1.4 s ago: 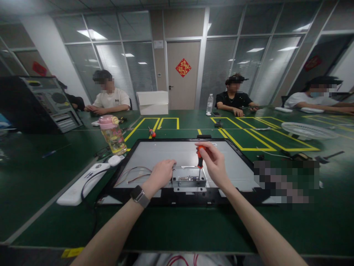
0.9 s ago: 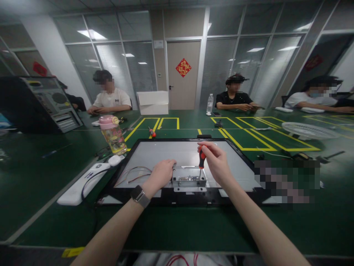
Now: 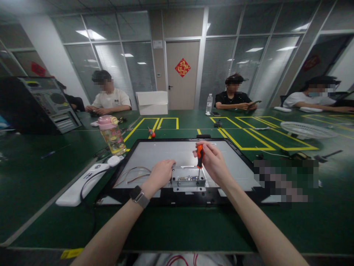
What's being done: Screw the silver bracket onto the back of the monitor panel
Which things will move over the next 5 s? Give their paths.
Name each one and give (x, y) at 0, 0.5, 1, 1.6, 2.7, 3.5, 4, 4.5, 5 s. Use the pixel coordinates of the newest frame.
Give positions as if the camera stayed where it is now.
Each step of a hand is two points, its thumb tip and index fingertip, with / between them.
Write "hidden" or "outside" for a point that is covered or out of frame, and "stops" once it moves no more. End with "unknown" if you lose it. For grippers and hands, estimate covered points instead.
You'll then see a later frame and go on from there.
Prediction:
right hand: (203, 145)/(197, 145) (204, 144)/(196, 143) (198, 150)/(196, 147) (197, 151)/(197, 147) (208, 149)/(198, 146) (201, 150)/(199, 150) stops

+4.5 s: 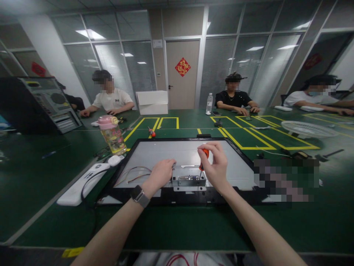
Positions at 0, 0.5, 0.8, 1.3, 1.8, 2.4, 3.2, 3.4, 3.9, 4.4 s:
right hand: (200, 150)/(198, 151) (199, 151)/(198, 152) (203, 152)/(197, 149) (205, 148)/(199, 149) (201, 148)/(198, 147) (206, 146)/(198, 142) (199, 151)/(197, 149) (206, 150)/(198, 146) stops

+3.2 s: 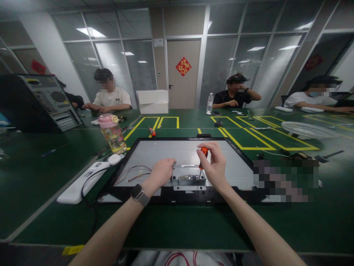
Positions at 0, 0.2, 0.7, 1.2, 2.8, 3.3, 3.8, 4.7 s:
right hand: (200, 151)/(198, 148) (206, 149)/(198, 146) (207, 150)/(199, 146) (207, 149)/(200, 145) (208, 148)/(200, 147) (207, 150)/(201, 150) (206, 148)/(201, 150) (203, 145)/(200, 146)

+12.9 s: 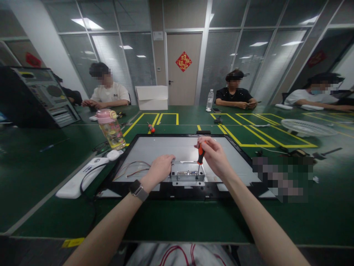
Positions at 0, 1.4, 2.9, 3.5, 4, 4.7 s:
right hand: (202, 142)/(199, 144) (203, 142)/(196, 142) (200, 144)/(194, 139) (200, 145)/(195, 141) (199, 145)/(194, 139) (199, 150)/(194, 141)

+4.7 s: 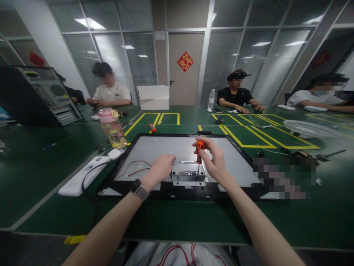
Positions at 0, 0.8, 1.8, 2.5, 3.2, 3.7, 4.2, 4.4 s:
orange and black screwdriver: (199, 157) (199, 157) (199, 153) (189, 157) stops
right hand: (200, 150)/(195, 141) (200, 148)/(195, 141) (198, 148)/(197, 137) (190, 151)/(194, 141) (190, 153)/(190, 142) (196, 146)/(191, 148) stops

